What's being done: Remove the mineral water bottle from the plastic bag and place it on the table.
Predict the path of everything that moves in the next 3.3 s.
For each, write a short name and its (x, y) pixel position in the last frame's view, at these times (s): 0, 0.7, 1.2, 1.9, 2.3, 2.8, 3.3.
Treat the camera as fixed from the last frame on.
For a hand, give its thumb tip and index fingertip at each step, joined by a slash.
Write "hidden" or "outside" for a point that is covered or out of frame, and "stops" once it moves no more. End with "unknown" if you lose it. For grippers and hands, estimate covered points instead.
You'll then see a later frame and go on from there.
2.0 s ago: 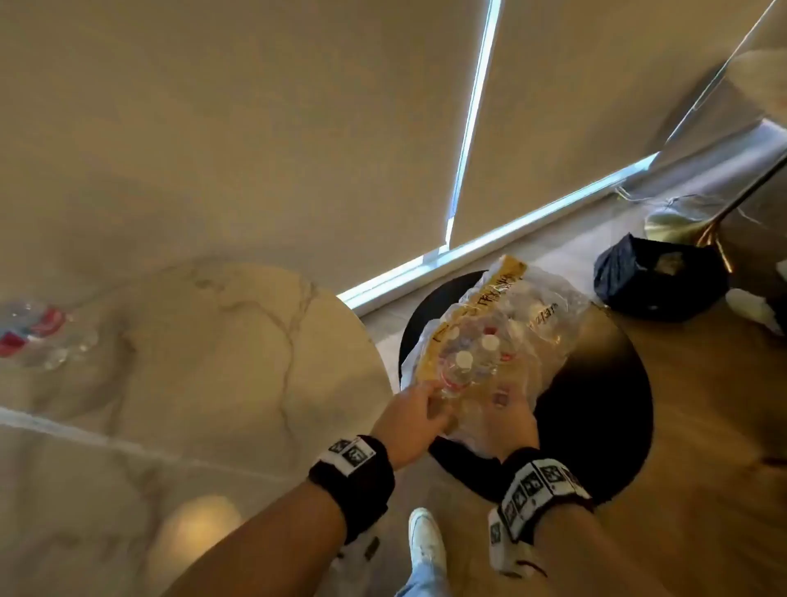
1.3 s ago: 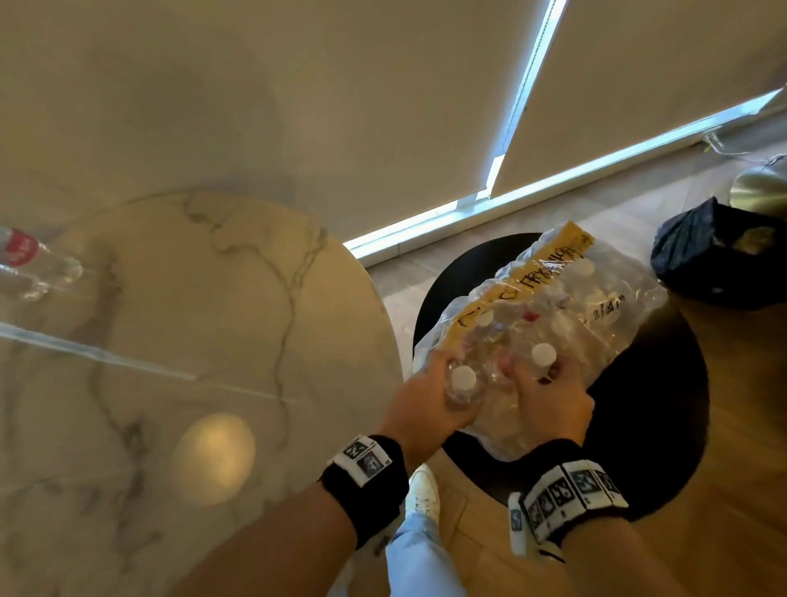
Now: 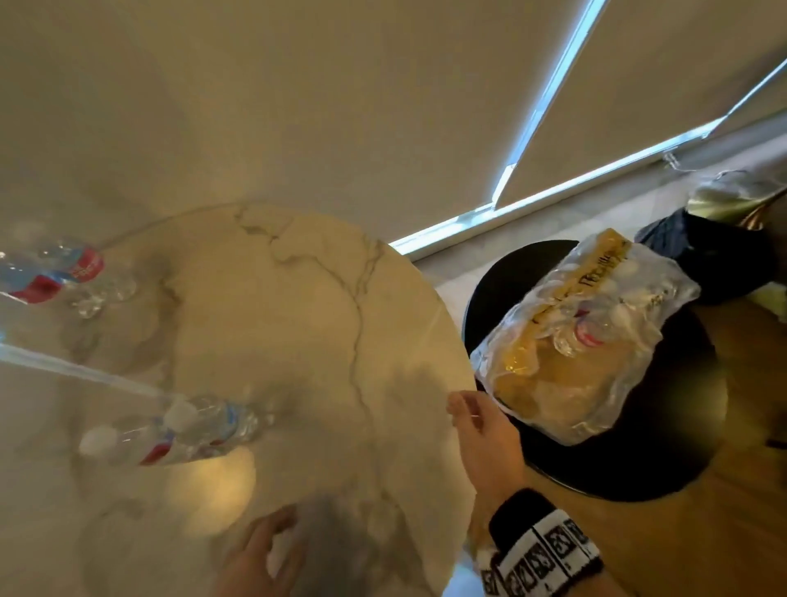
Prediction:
small clear water bottle: hidden (509, 330) (532, 366) (182, 471) (171, 481) stops
small clear water bottle: hidden (594, 331) (594, 361) (211, 467) stops
left hand: (304, 553)/(299, 505) (557, 328)/(531, 327) (575, 379)/(545, 335) (183, 507)/(153, 480) (226, 567)/(218, 581) (588, 373)/(577, 368) (591, 327)/(573, 309)
right hand: (452, 396)/(447, 402) (582, 322)/(579, 348) (579, 371)/(594, 335) (163, 515)/(198, 455) (331, 455)/(337, 457) (592, 342)/(588, 345) (585, 336)/(576, 324)

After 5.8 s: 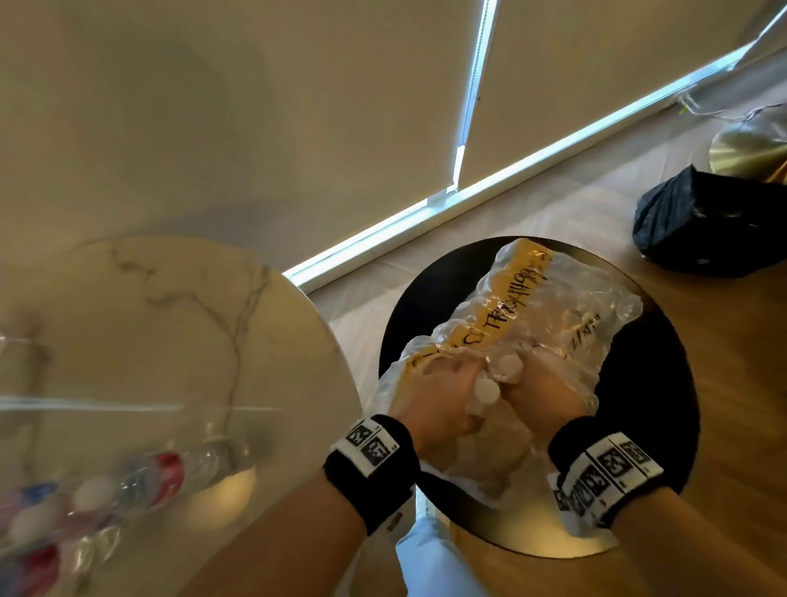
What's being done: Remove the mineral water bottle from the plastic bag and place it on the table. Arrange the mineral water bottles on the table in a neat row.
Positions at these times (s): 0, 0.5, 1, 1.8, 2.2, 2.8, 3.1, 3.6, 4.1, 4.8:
small clear water bottle: (45, 500) (45, 500) (45, 500) (45, 500) (16, 468) outside outside stops
small clear water bottle: (10, 580) (10, 580) (10, 580) (10, 580) (10, 580) (10, 580) (10, 580) outside outside outside
small clear water bottle: (19, 576) (19, 576) (19, 576) (19, 576) (19, 576) (19, 576) (19, 576) (11, 583) (13, 448) outside
small clear water bottle: (482, 393) (311, 485) (116, 567) (144, 554) stops
small clear water bottle: (507, 366) (422, 455) (164, 547) stops
left hand: (487, 412)/(487, 371) (325, 525)/(286, 472) outside/(60, 568) outside outside outside outside outside outside outside
right hand: (492, 376)/(492, 358) (403, 523)/(392, 441) outside/(130, 541) outside outside outside outside outside outside outside

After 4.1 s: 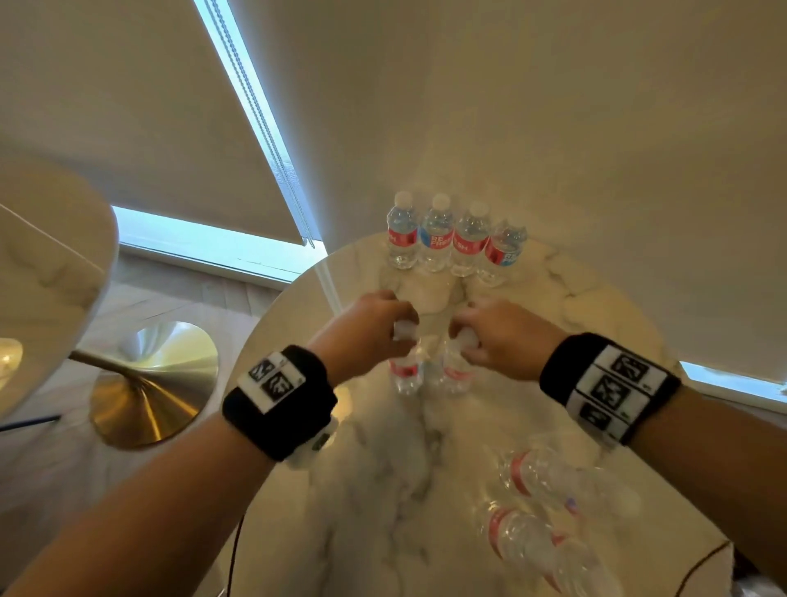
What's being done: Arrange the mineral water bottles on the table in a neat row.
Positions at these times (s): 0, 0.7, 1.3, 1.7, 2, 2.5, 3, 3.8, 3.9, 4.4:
small clear water bottle: (406, 359) (401, 263) stops
small clear water bottle: (457, 362) (435, 264) stops
small clear water bottle: (541, 475) (541, 475) (541, 475) (528, 457) (483, 333) (470, 280) (464, 267) stops
small clear water bottle: (599, 495) (599, 495) (599, 495) (581, 463) (535, 340) (505, 277) (510, 278) (510, 278) (510, 278) hidden
small clear water bottle: (516, 537) (516, 537) (516, 537) (516, 537) (516, 537) (516, 537) (516, 537) (544, 409) (550, 364) (539, 291)
small clear water bottle: (578, 567) (578, 567) (578, 567) (578, 567) (578, 567) (578, 567) (578, 567) (600, 390) (598, 335) (555, 234)
left hand: (410, 348)/(414, 327) (409, 252)/(405, 224) (574, 512)/(572, 461) (550, 469)/(554, 437) (507, 321)/(495, 306) (488, 249)/(468, 239) (551, 414)/(544, 387) (560, 431)/(564, 401) (574, 375)/(574, 347) (566, 276)/(563, 252)
right hand: (461, 356)/(451, 340) (434, 258)/(435, 223) (603, 513)/(595, 478) (602, 467)/(590, 443) (547, 332)/(545, 316) (505, 257)/(512, 244) (572, 438)/(577, 413) (612, 406)/(607, 382) (606, 340)/(604, 322) (559, 225)/(552, 221)

